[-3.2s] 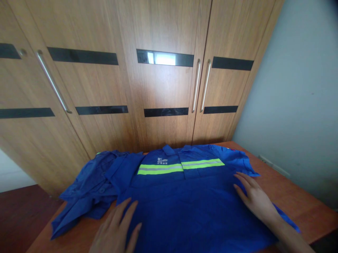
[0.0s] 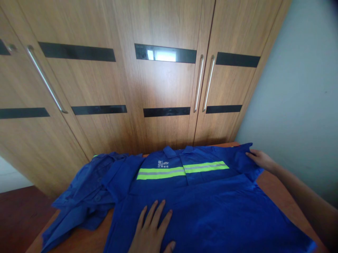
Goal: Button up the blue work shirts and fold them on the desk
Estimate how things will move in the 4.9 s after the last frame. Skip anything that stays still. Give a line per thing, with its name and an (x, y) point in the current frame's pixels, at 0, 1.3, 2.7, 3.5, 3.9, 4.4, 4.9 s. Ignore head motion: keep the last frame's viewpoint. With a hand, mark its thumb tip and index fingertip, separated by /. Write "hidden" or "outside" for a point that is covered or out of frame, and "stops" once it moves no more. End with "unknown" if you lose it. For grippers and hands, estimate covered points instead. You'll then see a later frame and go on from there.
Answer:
bright blue work shirt with reflective stripe: hidden (193, 205) (201, 205) stops
left hand: (167, 240)/(173, 212) (172, 239)/(178, 210) (129, 163)/(130, 157) (126, 170)/(122, 160) (131, 166)/(128, 155) (129, 165)/(127, 164) (132, 159)/(123, 152)

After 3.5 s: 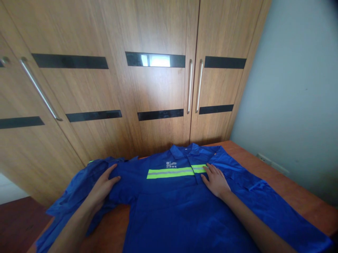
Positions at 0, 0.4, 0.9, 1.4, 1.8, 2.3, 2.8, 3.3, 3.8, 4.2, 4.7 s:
left hand: (121, 174)/(117, 164) (125, 170)/(123, 159) (124, 169)/(123, 168) (127, 163)/(118, 156) (128, 163)/(123, 155) (124, 173)/(126, 173) (119, 169)/(118, 173) (126, 176)/(130, 165) (130, 170)/(132, 162) (140, 173)/(143, 161) (155, 195)/(156, 182)
right hand: (203, 175)/(204, 168) (163, 182)/(163, 169) (145, 182)/(146, 172) (148, 177)/(150, 167) (142, 186)/(142, 173) (154, 179)/(153, 177) (158, 177)/(155, 177) (148, 172)/(149, 165) (140, 183)/(143, 174) (140, 187)/(139, 178) (173, 170)/(168, 164)

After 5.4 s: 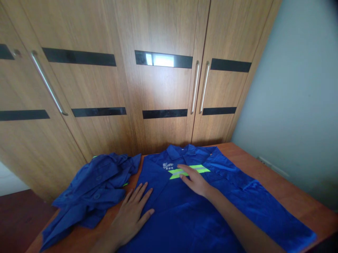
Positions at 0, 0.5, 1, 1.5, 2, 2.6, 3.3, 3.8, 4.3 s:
bright blue work shirt with reflective stripe: (196, 204) (195, 203) (193, 200) (190, 194) (190, 194) (191, 191) (201, 222) (201, 224) (204, 228)
left hand: (151, 211)/(153, 189) (148, 212)/(152, 189) (156, 179)/(155, 173) (154, 156)/(156, 154) (158, 155)/(156, 157) (156, 149)/(157, 149) unknown
right hand: (182, 176)/(177, 167) (227, 179)/(223, 170) (225, 166)/(222, 162) (209, 151)/(205, 147) (205, 151)/(205, 149) (218, 145)/(216, 145) (266, 224)/(257, 216) (275, 213)/(265, 204) (265, 216)/(252, 206)

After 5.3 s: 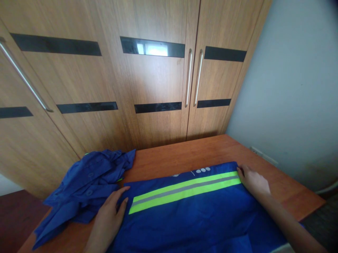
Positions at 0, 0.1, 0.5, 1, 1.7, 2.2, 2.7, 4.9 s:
bright blue work shirt with reflective stripe: (190, 211) (190, 211) (192, 211) (194, 211) (193, 211) (193, 198) (200, 199) (164, 214)
left hand: (127, 197)/(129, 189) (127, 199)/(130, 190) (151, 200)/(152, 186) (187, 211)/(187, 188) (157, 212)/(154, 190) (163, 193)/(160, 178) (201, 197)/(197, 183) unknown
right hand: (238, 168)/(239, 170) (238, 170)/(238, 170) (215, 172)/(212, 164) (196, 191)/(195, 175) (225, 179)/(226, 168) (229, 163)/(229, 155) (243, 164)/(243, 169) (142, 193)/(144, 179)

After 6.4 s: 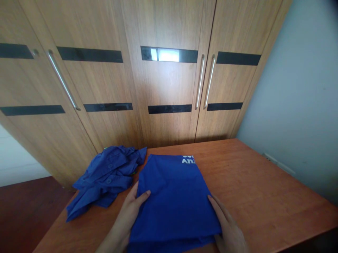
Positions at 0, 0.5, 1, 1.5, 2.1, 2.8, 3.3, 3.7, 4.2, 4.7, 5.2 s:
bright blue work shirt with reflective stripe: (173, 201) (171, 208) (169, 207) (175, 205) (179, 186) (188, 177) (202, 170) (215, 161) (219, 159) (219, 159) (227, 156)
left hand: (152, 189)/(147, 176) (144, 210)/(142, 196) (138, 210)/(134, 191) (167, 199)/(165, 179) (176, 189)/(174, 172) (176, 188)/(175, 172) (175, 191)/(175, 175) unknown
right hand: (221, 227)/(210, 197) (219, 229)/(206, 199) (221, 226)/(209, 200) (176, 189)/(177, 171) (188, 179)/(187, 164) (193, 184)/(193, 172) (204, 175)/(204, 165) (216, 166)/(215, 158) (219, 162)/(218, 156) (219, 162)/(219, 156) (204, 166)/(209, 158)

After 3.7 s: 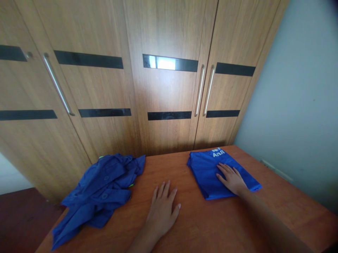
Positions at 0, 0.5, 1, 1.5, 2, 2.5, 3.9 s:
bright blue work shirt with reflective stripe: (220, 172) (223, 169) (223, 169) (233, 167) stops
darker blue crumpled work shirt: (99, 190) (99, 190) (99, 190) (99, 190) (99, 190) (104, 187) (156, 195)
right hand: (218, 175)/(216, 166) (220, 171)/(219, 164) (221, 170)/(220, 164) (206, 176)/(210, 166) (213, 172)/(215, 164) (189, 186)/(185, 175) (211, 172)/(210, 164)

